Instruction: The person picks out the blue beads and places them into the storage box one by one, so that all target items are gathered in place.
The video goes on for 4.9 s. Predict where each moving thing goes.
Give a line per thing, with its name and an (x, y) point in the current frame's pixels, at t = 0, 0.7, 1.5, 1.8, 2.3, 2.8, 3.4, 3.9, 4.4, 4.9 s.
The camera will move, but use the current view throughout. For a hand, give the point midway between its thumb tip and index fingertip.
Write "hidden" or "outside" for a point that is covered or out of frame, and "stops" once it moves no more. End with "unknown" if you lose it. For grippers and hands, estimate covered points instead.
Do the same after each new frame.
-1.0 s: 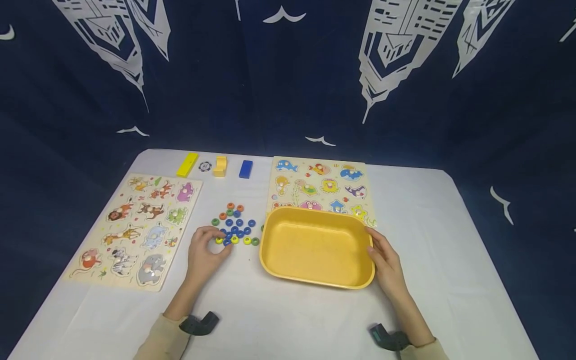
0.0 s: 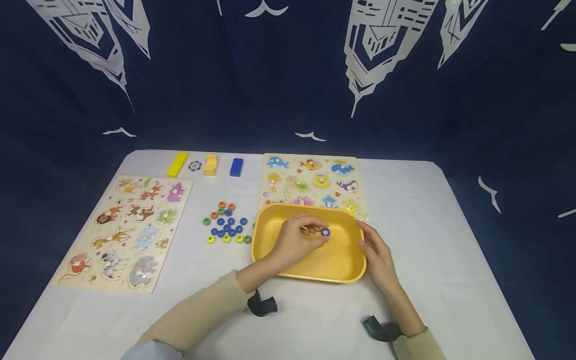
blue bead: (325, 232) (344, 247) stops
blue bead: (214, 231) (214, 231) (214, 231) (214, 231) (214, 231) (214, 231) (321, 234) (337, 245) (339, 235) (299, 222)
left hand: (332, 233) (352, 247) (287, 225) (231, 222) (222, 229) (222, 228) (329, 235) (345, 247) (345, 247) (256, 218)

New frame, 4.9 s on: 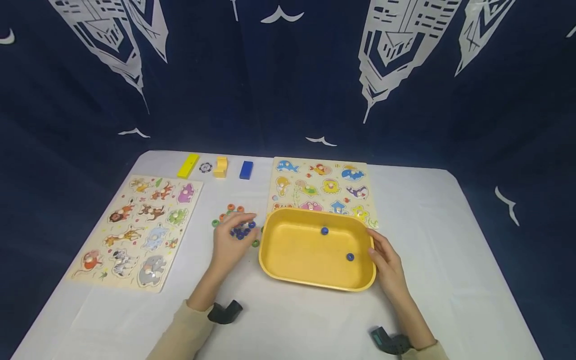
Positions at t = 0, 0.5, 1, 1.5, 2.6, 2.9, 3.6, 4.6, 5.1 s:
blue bead: (230, 235) (230, 235) (230, 235) (269, 224) (345, 256) stops
blue bead: (229, 223) (229, 223) (229, 223) (229, 223) (229, 223) (229, 223) (230, 224) (286, 217) (337, 239)
left hand: (264, 222) (234, 227) (237, 233) (278, 226) (351, 250) (310, 229) (232, 219) (293, 218) (345, 242)

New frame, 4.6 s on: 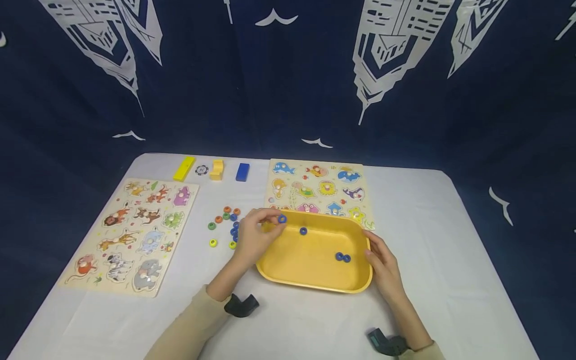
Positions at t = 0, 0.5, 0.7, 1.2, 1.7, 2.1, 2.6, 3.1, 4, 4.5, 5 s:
blue bead: (282, 219) (333, 241) (333, 250) (335, 257) stops
blue bead: (236, 238) (236, 238) (236, 238) (236, 238) (236, 238) (236, 238) (237, 237) (236, 238) (321, 244) (329, 258) (329, 261)
left hand: (289, 220) (341, 244) (340, 251) (342, 252) (258, 221) (238, 226) (245, 235) (244, 236) (330, 246) (338, 258) (299, 231)

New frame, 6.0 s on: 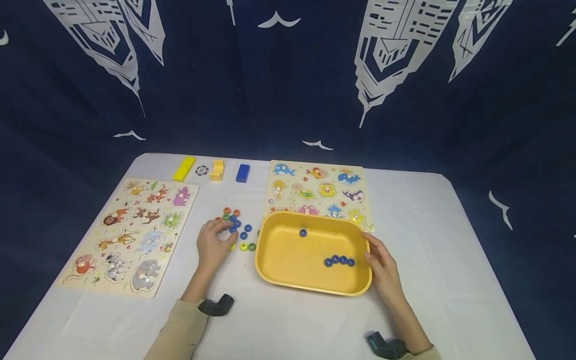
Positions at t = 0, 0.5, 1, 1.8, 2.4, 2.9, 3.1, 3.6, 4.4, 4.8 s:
blue bead: (233, 229) (240, 221) (311, 239) (328, 256) stops
blue bead: (232, 219) (232, 219) (232, 219) (232, 219) (233, 219) (233, 219) (233, 218) (247, 212) (323, 262) (325, 266)
left hand: (241, 228) (250, 221) (319, 241) (332, 252) (239, 210) (239, 218) (240, 219) (256, 215) (329, 262) (330, 258)

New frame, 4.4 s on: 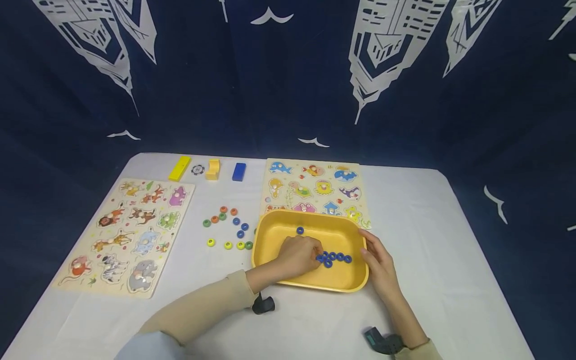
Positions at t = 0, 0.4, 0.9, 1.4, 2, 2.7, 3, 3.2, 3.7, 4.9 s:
blue bead: (236, 221) (236, 221) (236, 221) (236, 221) (232, 218) (312, 242) (320, 252) stops
left hand: (326, 259) (327, 256) (246, 215) (239, 218) (239, 218) (318, 244) (325, 254) (325, 252) (266, 219) (252, 220)

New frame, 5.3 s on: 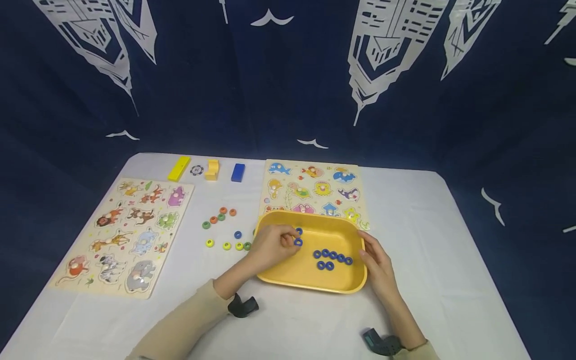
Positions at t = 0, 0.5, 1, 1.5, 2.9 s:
blue bead: (298, 242) (314, 261) stops
blue bead: (238, 235) (238, 235) (238, 235) (238, 235) (301, 245)
left hand: (305, 243) (320, 260) (286, 237) (240, 222) (309, 246)

